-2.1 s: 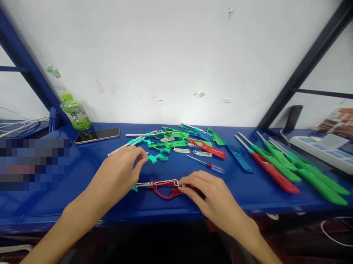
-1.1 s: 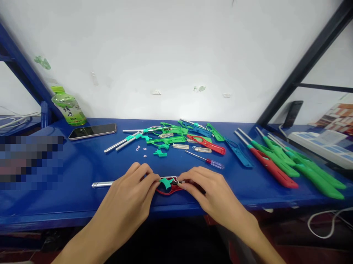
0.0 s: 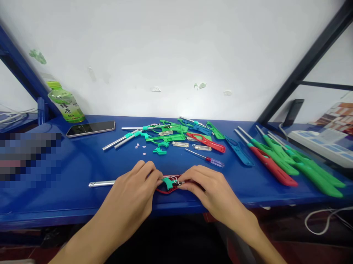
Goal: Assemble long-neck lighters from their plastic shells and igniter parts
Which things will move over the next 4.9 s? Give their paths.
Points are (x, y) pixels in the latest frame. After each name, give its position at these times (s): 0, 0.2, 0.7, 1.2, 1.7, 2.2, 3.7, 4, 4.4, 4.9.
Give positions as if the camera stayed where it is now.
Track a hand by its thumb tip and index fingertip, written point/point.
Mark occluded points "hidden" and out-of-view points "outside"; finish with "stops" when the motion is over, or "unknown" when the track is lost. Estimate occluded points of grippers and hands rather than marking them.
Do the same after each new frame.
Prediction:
red lighter body with long metal neck: (161, 185) (161, 185) (162, 184) (163, 182) (165, 182) (166, 183) (161, 181) (159, 181) (158, 181) (153, 183)
left hand: (155, 178)/(160, 185) (151, 179)/(159, 185) (156, 175)/(163, 178) (153, 174)/(164, 175) (159, 181)/(167, 178) (166, 182)/(167, 178) (152, 177)/(153, 180) (153, 176)/(151, 183) (150, 172)/(152, 176) (144, 150)/(144, 151)
right hand: (180, 185)/(177, 185) (180, 184)/(177, 185) (180, 186)/(182, 186) (180, 185)/(181, 187) (180, 185)/(181, 188) (182, 186)/(181, 191) (184, 182)/(180, 185) (184, 182)/(179, 185) (187, 177)/(182, 179) (176, 145)/(178, 143)

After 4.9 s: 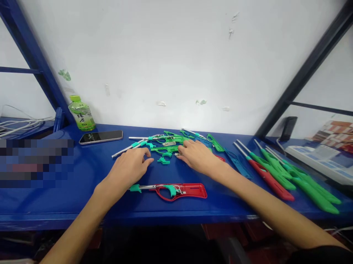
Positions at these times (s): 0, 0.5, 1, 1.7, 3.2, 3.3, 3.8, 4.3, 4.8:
red lighter body with long metal neck: (162, 189) (162, 189) (162, 189) (162, 189) (162, 189) (162, 189) (162, 189) (175, 194) (179, 189)
clear fuel tank: (179, 154) (186, 144) (182, 152) (179, 154) (168, 159) (168, 159) (195, 160) (192, 186) (196, 171)
left hand: (150, 158)/(150, 159) (148, 158)/(148, 162) (154, 145)/(157, 148) (169, 150)/(168, 154) (166, 155)/(144, 164) (167, 155)/(145, 163) (173, 170)/(180, 176) (175, 174)/(181, 179) (177, 177)/(181, 182)
right hand: (180, 155)/(182, 154) (186, 145)/(186, 143) (172, 156)/(172, 156) (170, 158)/(168, 156) (173, 157)/(172, 166) (174, 157)/(173, 166) (184, 171)/(186, 169) (190, 183)/(179, 187) (190, 177)/(190, 173)

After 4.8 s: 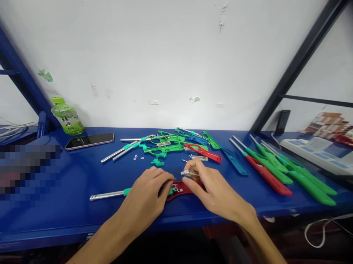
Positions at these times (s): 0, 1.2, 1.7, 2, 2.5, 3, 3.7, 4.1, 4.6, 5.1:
clear fuel tank: (190, 173) (187, 180) (187, 181) (187, 177) (186, 180) (182, 183) (182, 186) (183, 186) (186, 186) (190, 185)
left hand: (171, 180)/(176, 184) (174, 182)/(177, 187) (174, 182)/(176, 188) (172, 179)/(175, 181) (172, 180)/(175, 185) (172, 182)/(178, 183) (172, 191)/(179, 188) (169, 194)/(180, 192) (172, 195)/(181, 192) (169, 194)/(179, 187)
right hand: (184, 179)/(184, 175) (183, 182)/(179, 182) (181, 184)/(177, 184) (183, 181)/(178, 177) (183, 181)/(178, 181) (186, 179)/(181, 181) (187, 187)/(182, 187) (188, 188)/(182, 186) (187, 187)/(185, 187) (211, 156)/(205, 147)

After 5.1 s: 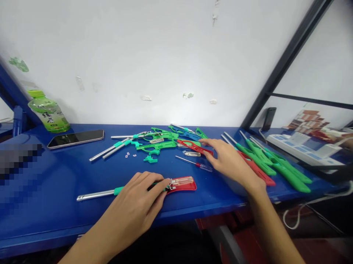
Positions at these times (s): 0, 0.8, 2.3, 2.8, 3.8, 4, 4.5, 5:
red lighter body with long metal neck: (170, 188) (160, 188) (149, 190) (149, 190) (151, 192) (150, 193) (152, 191) (151, 197)
teal plastic trigger: (161, 189) (161, 189) (161, 189) (161, 189) (163, 191) (164, 192) (168, 191) (169, 196)
red plastic shell cover: (197, 148) (197, 149) (171, 186) (170, 186) (173, 190) (174, 190) (176, 189) (177, 195)
left hand: (162, 191)/(172, 183) (151, 185)/(165, 171) (141, 187)/(148, 182) (139, 189)/(148, 185) (140, 192)/(154, 185) (140, 197)/(148, 178) (136, 192)/(141, 191) (140, 200)/(150, 192)
right hand: (204, 152)/(198, 144) (206, 153)/(198, 147) (181, 189)/(178, 179) (180, 190)/(176, 177) (177, 199)/(168, 181) (180, 195)/(168, 183) (183, 193)/(171, 180) (185, 200)/(171, 183)

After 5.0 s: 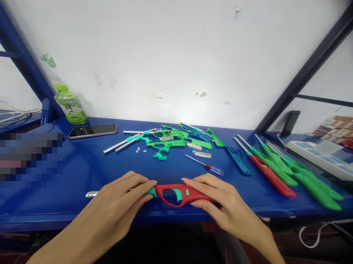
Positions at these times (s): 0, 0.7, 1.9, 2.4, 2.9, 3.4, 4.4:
red lighter body with long metal neck: (161, 193) (158, 193) (152, 183) (156, 184) stops
teal plastic trigger: (178, 194) (175, 195) (155, 178) stops
red plastic shell cover: (186, 194) (184, 195) (166, 180) (169, 180) stops
left hand: (150, 194)/(160, 187) (139, 191)/(163, 183) (147, 188)/(153, 181) (161, 152)/(166, 154) unknown
right hand: (194, 200)/(181, 181) (191, 200)/(178, 183) (209, 171)/(203, 167) (213, 169)/(209, 167) stops

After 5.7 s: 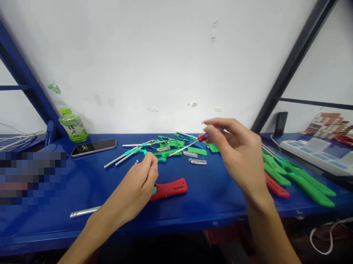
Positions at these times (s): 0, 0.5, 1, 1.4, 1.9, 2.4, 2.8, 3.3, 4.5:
red lighter body with long metal neck: (157, 193) (157, 193) (157, 193) (157, 193) (157, 193) (137, 199) (140, 197) (139, 195) (143, 192)
red plastic shell cover: (165, 190) (165, 190) (165, 190) (165, 190) (165, 190) (182, 187) (182, 188) (181, 190) (175, 189)
small screwdriver with red and purple handle: (199, 140) (188, 144) (182, 147) (185, 147) (185, 148) (186, 163) (189, 163) stops
left hand: (157, 162)/(154, 175) (166, 168)/(167, 170) (168, 169)/(167, 170) (167, 169)/(169, 169) (169, 170)/(173, 166) (179, 177)/(185, 179) (181, 177)/(184, 181) (178, 179)/(185, 180) (185, 189)/(187, 189)
right hand: (208, 130)/(204, 127) (193, 131)/(193, 126) (188, 136)/(186, 131) (191, 135)/(189, 130) (190, 137)/(186, 130) (185, 154)/(172, 150) (187, 154)/(175, 152) (188, 154)/(178, 153) (189, 153)/(181, 151)

